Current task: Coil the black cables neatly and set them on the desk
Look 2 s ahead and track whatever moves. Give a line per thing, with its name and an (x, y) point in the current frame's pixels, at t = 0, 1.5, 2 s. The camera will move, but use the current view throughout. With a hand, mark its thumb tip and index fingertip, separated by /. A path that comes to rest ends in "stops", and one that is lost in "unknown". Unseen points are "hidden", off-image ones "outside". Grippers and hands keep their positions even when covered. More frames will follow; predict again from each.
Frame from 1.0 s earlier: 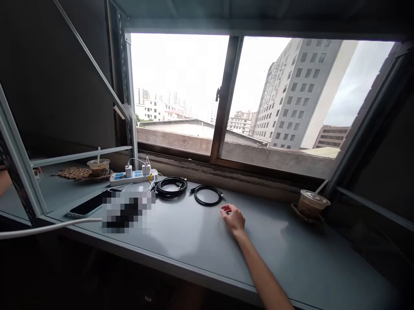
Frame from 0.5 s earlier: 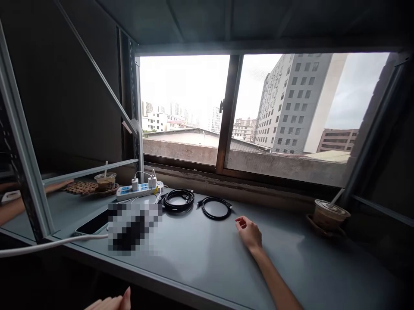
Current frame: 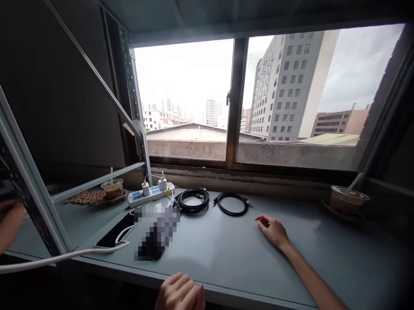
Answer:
left hand: (198, 279)/(192, 304) (200, 245)/(198, 259) (200, 247)/(197, 265)
right hand: (260, 222)/(257, 222) (262, 248)/(255, 237) (261, 251)/(254, 247)

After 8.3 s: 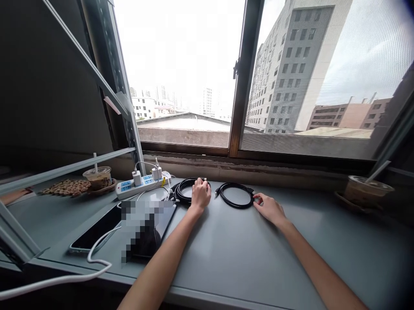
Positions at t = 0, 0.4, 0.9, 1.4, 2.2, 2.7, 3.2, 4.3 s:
black HDMI cable: (190, 189) (193, 190) (192, 190) (194, 189) (205, 183) (212, 193) (212, 193) (248, 144)
left hand: (209, 185)/(210, 189) (214, 186)/(211, 195) (209, 189)/(203, 193) (207, 182)/(202, 192) (196, 173)/(200, 178) (228, 199)/(221, 202) (230, 210)/(221, 206) (221, 118)/(227, 125)
right hand: (255, 202)/(254, 199) (257, 204)/(255, 201) (256, 204)/(254, 201) (256, 205)/(254, 201) (256, 205)/(255, 201) (256, 205)/(255, 201) (256, 205)/(255, 201) (268, 150)/(258, 153)

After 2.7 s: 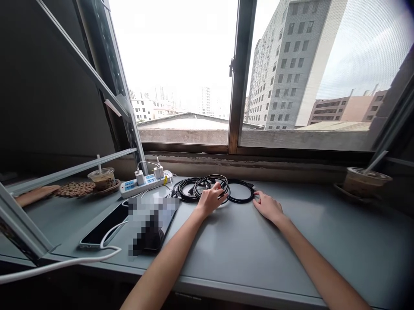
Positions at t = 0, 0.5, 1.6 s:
black HDMI cable: (212, 189) (213, 188) (242, 140)
left hand: (228, 194)/(221, 197) (230, 204)/(221, 202) (217, 115)/(223, 121)
right hand: (255, 200)/(254, 196) (256, 200)/(254, 195) (264, 144)/(255, 148)

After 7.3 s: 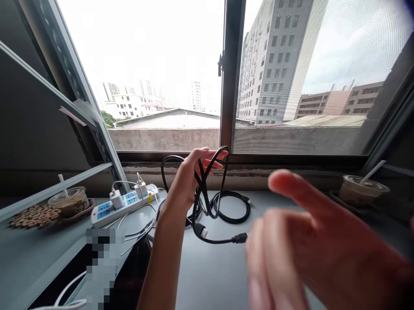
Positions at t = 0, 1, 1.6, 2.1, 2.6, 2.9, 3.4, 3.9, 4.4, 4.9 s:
black HDMI cable: (206, 185) (227, 187) (246, 182) (242, 189) (269, 191) (270, 185) (268, 178) (239, 179) (265, 178) (284, 194)
left hand: (209, 148)/(222, 154) (198, 155)/(215, 159) (152, 137)/(172, 154) (127, 137)/(158, 191) (284, 189)/(236, 223) (290, 193)/(263, 219) (250, 169)/(244, 140) (219, 153)/(213, 176) (234, 166)/(235, 180) (265, 182)/(275, 200)

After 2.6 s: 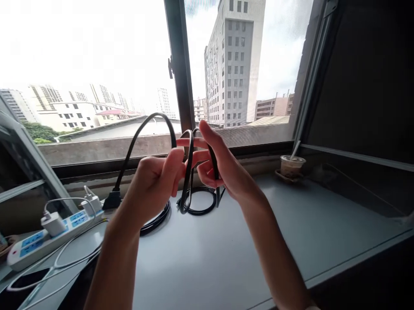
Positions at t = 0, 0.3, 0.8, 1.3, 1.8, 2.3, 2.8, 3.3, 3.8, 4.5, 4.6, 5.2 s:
black HDMI cable: (186, 162) (198, 161) (199, 158) (177, 164) (199, 160) (190, 159) (188, 143) (177, 154) (179, 168) (175, 162) (173, 161) (180, 177)
left hand: (178, 151)/(165, 198) (202, 161)/(193, 191) (188, 155)/(181, 130) (158, 144)/(152, 165) (183, 158)/(185, 170) (209, 166)/(221, 181) (161, 139)/(169, 153) (153, 138)/(162, 150) (167, 148)/(166, 162) (161, 143)/(168, 148) (155, 141)/(163, 148) (147, 141)/(156, 165)
right hand: (191, 128)/(171, 147) (193, 149)/(184, 146) (202, 153)/(189, 149) (194, 147)/(194, 146) (193, 141)/(215, 168) (198, 142)/(204, 162) (206, 129)/(205, 133) (190, 143)/(200, 109) (193, 144)/(188, 132) (186, 158)/(187, 158) (185, 159)/(187, 159) (160, 177)/(189, 195)

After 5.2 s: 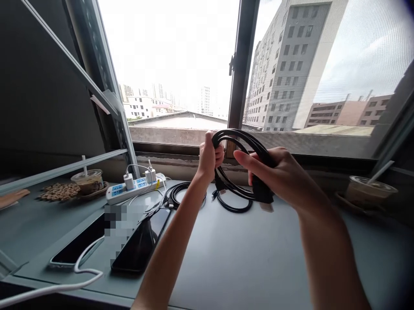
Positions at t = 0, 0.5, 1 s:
black HDMI cable: (243, 164) (229, 153) (232, 168)
left hand: (212, 127)/(215, 151) (208, 123)/(198, 145) (225, 152)/(220, 154)
right hand: (236, 158)/(255, 182) (247, 145)/(249, 125) (241, 157)/(239, 145)

